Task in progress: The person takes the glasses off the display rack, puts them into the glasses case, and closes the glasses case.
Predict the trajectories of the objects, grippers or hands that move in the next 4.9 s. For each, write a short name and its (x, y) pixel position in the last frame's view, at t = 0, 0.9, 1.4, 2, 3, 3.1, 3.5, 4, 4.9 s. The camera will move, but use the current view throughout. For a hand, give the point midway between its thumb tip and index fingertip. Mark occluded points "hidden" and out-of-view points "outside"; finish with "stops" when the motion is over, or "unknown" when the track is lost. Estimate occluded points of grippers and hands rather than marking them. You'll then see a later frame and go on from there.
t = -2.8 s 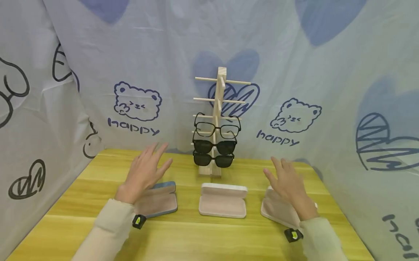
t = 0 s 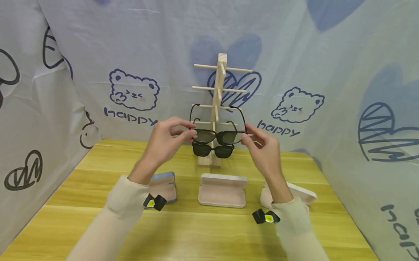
black-framed clear eyeglasses: (217, 135) (217, 152) (216, 163) (216, 166) stops
left hand: (195, 130) (192, 146) (189, 149) (189, 153) stops
right hand: (241, 129) (242, 146) (240, 153) (238, 157) (236, 162) stops

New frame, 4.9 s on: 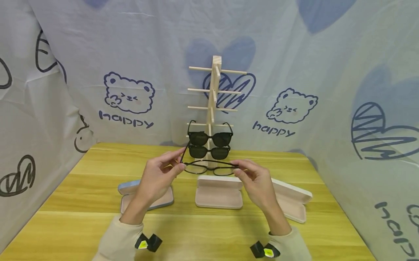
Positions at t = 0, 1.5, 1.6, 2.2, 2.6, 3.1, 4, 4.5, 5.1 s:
black-framed clear eyeglasses: (209, 169) (207, 171) (207, 172) (193, 180) (175, 186) (161, 190) (149, 195) (147, 196) (146, 198)
left hand: (185, 155) (187, 165) (187, 165) (174, 175) (157, 181) (144, 189) (132, 194) (129, 196) (129, 197)
right hand: (229, 165) (227, 165) (226, 165) (213, 170) (195, 176) (183, 180) (171, 185) (168, 185) (168, 188)

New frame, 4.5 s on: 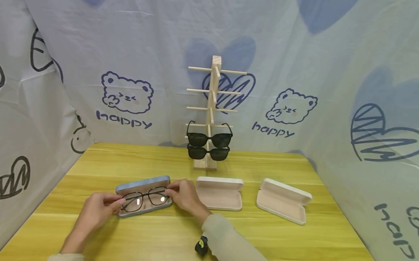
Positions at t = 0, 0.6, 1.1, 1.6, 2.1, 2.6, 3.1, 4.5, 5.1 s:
left hand: (128, 197) (127, 198) (128, 198) (127, 197) (119, 178) (124, 181) (124, 183) (128, 198) (132, 190)
right hand: (167, 187) (167, 189) (167, 188) (168, 187) (170, 172) (166, 174) (165, 176) (169, 189) (173, 186)

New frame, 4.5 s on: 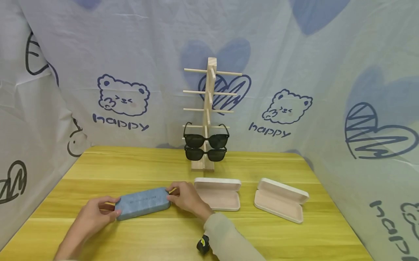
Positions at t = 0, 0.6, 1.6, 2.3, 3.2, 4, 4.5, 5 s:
black sunglasses: (207, 141) (207, 141) (207, 141) (207, 141) (207, 142) (207, 148) (206, 155) (204, 167)
left hand: (125, 200) (129, 193) (169, 156) (184, 137) (190, 130) (189, 137) (185, 141) (182, 152)
right hand: (167, 191) (170, 187) (216, 154) (228, 142) (224, 134) (226, 136) (227, 142) (224, 151)

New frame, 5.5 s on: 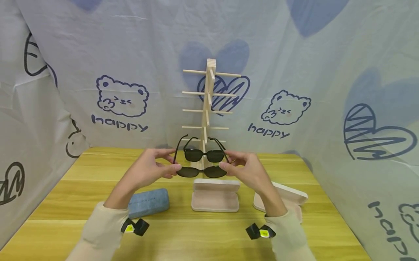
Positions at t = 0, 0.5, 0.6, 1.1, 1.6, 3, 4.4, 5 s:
black sunglasses: (202, 172) (201, 171) (202, 171) (201, 171) (201, 170) (205, 181) (215, 195) (216, 197)
left hand: (180, 156) (179, 155) (179, 155) (180, 156) (182, 159) (187, 171) (194, 186) (194, 189)
right hand: (220, 157) (219, 158) (218, 159) (217, 163) (217, 162) (223, 172) (234, 187) (234, 190)

